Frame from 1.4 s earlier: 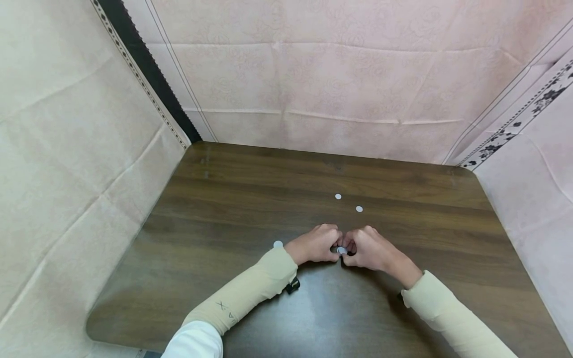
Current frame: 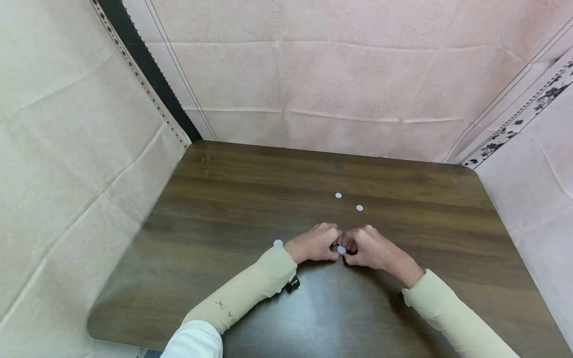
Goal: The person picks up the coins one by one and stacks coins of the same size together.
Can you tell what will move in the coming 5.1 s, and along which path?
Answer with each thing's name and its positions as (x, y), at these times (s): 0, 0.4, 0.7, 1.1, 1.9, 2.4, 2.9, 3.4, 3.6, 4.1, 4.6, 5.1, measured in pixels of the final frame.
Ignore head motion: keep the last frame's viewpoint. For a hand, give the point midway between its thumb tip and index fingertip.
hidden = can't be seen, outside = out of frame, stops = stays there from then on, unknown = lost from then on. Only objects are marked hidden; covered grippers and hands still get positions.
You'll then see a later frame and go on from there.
small silver coin: (359, 208) (359, 208) (359, 208) (359, 208) (359, 208) (360, 211) (364, 224) (369, 238) (369, 243) (371, 250) stops
right hand: (344, 253) (354, 244) (362, 228) (363, 210) (361, 211) (362, 213) (365, 225) (370, 240) (370, 244) (372, 251) stops

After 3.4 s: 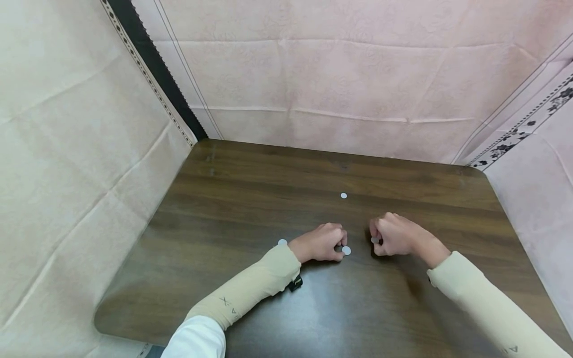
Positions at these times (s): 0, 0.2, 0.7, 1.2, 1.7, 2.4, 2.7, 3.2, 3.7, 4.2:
small silver coin: (375, 240) (375, 244) (376, 251) stops
left hand: (341, 252) (341, 251) (341, 251) (346, 252) (345, 253) (345, 238) (341, 216) (340, 197) stops
right hand: (375, 241) (376, 246) (378, 253) stops

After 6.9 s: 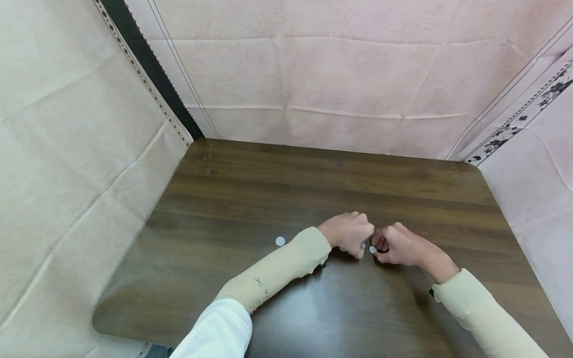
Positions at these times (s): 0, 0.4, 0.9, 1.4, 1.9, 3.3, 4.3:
small silver coin: (363, 246) (367, 248) (371, 249) stops
left hand: (356, 246) (360, 250) (365, 250) stops

